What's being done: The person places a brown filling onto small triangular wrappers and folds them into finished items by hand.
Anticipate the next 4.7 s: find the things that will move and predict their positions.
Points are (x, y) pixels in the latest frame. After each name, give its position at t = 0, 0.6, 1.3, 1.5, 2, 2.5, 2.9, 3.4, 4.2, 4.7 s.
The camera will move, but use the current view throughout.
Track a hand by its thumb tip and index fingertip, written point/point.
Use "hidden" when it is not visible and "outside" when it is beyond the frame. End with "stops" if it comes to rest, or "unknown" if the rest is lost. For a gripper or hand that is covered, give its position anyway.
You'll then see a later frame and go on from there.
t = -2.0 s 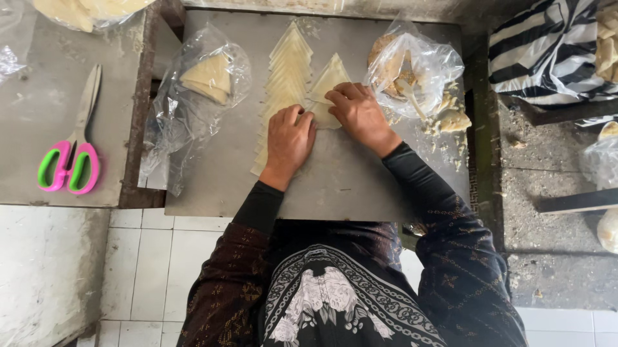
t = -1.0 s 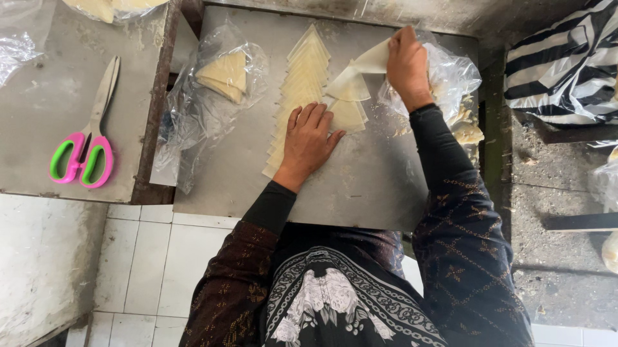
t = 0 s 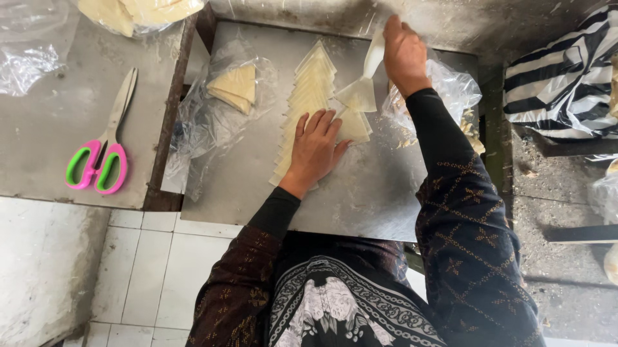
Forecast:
triangular pastry wrapper: (375, 50) (407, 27) (351, 165) (352, 169) (354, 176) (355, 177) (355, 177) (355, 176) stops
small plastic spoon: (429, 127) (429, 127) (429, 127) (429, 127) (429, 127) (433, 124) (436, 115) (433, 108) (413, 152) (367, 179)
dab of brown filling: hidden hidden hidden hidden hidden hidden hidden hidden (397, 141) (353, 175)
left hand: (349, 140)/(340, 117) (361, 112)/(344, 100) (333, 171)/(329, 165) (336, 177)/(330, 169) (336, 182)/(332, 177) (339, 184)/(334, 176) (337, 183)/(333, 177) (337, 182)/(333, 176) (333, 178)/(331, 172) (333, 178)/(331, 171)
right hand: (387, 31)/(392, 29) (426, 8)/(427, 10) (356, 195)/(347, 179) (354, 201)/(346, 187) (426, 146)/(434, 132) (440, 143)/(442, 133) (444, 124)/(446, 120) (451, 113)/(448, 111) (431, 158)/(426, 154) (390, 192)/(380, 180)

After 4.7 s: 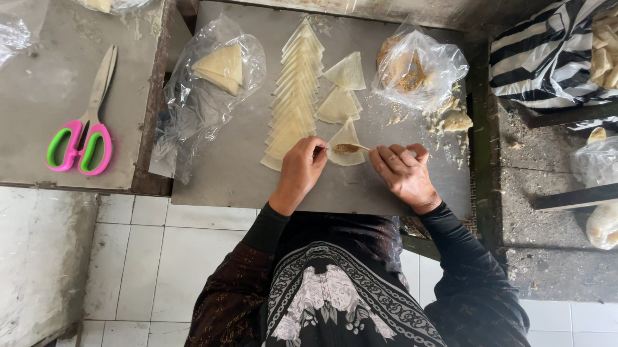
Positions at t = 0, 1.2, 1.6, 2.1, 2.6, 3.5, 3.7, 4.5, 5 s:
triangular pastry wrapper: (346, 145) (346, 146) (346, 146) (344, 144) (344, 141) (344, 140) (344, 137) (348, 135) (348, 132)
small plastic spoon: (360, 147) (426, 81) (422, 89) stops
left hand: (326, 151)/(323, 145) (327, 149)/(327, 142) (328, 150)/(329, 142) (333, 156)/(334, 142) (334, 157)/(338, 147) (339, 167)/(339, 150) (339, 154)/(338, 148) (340, 152)/(339, 145) (337, 149)/(336, 142)
right hand: (382, 163)/(373, 150) (448, 92)/(440, 86) (371, 166)/(365, 155) (356, 161)/(351, 153) (349, 160)/(348, 151) (355, 163)/(349, 150) (351, 154)/(348, 144) (347, 151)/(349, 144) (347, 148)/(349, 140)

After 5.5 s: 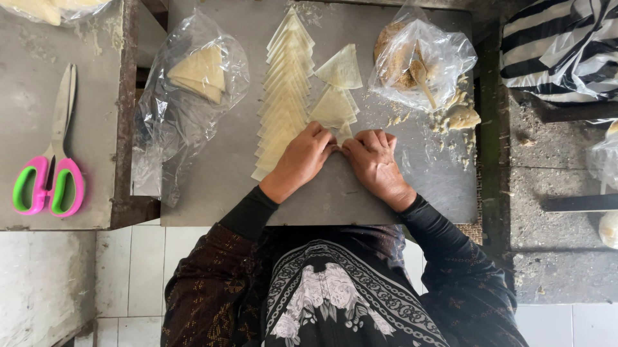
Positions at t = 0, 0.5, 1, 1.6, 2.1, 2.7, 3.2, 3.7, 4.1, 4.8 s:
triangular pastry wrapper: (343, 138) (342, 137) (340, 137) (341, 147) (342, 135) (363, 120) hidden hidden hidden hidden
triangular pastry wrapper: (341, 68) (341, 68) (341, 68) (341, 68) (341, 68) (341, 68) (341, 68) (339, 70) (341, 58) (345, 149)
left hand: (335, 148)/(330, 142) (334, 141)/(331, 138) (333, 141)/(332, 132) (334, 151)/(328, 146) (334, 142)/(335, 131) (338, 138)/(333, 125) (330, 136)/(327, 128) (328, 134)/(324, 127) (329, 132)/(322, 126) (327, 133)/(322, 131)
right hand: (345, 153)/(345, 144) (345, 147)/(345, 137) (348, 143)/(346, 131) (351, 157)/(348, 146) (363, 138)/(349, 112) (377, 127)/(381, 120) outside (356, 95)/(350, 83) (365, 59)/(362, 50) (356, 185)/(340, 168)

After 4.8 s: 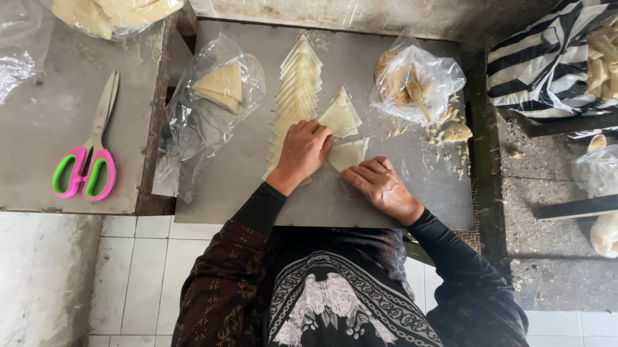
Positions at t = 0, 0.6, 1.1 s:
left hand: (333, 138)/(328, 137) (334, 166)/(328, 162) (338, 165)/(336, 158)
right hand: (359, 185)/(345, 168) (410, 136)/(410, 127) (417, 114)/(425, 107)

